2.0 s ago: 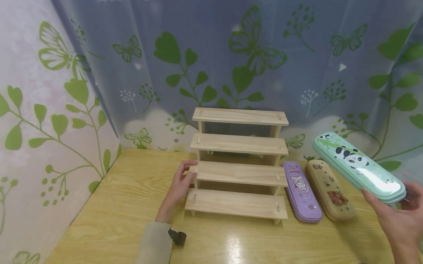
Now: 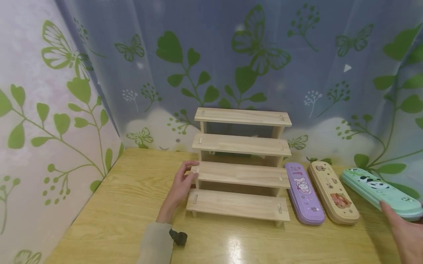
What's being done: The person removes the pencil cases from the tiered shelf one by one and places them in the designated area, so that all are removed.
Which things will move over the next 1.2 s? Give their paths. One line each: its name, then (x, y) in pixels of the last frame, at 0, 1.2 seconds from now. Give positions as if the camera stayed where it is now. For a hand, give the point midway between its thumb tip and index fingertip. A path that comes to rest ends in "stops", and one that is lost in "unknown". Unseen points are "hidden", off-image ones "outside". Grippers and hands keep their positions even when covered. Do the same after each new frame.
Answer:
mint green panda pencil case: (381, 193) (368, 192)
right hand: (402, 199) (381, 211)

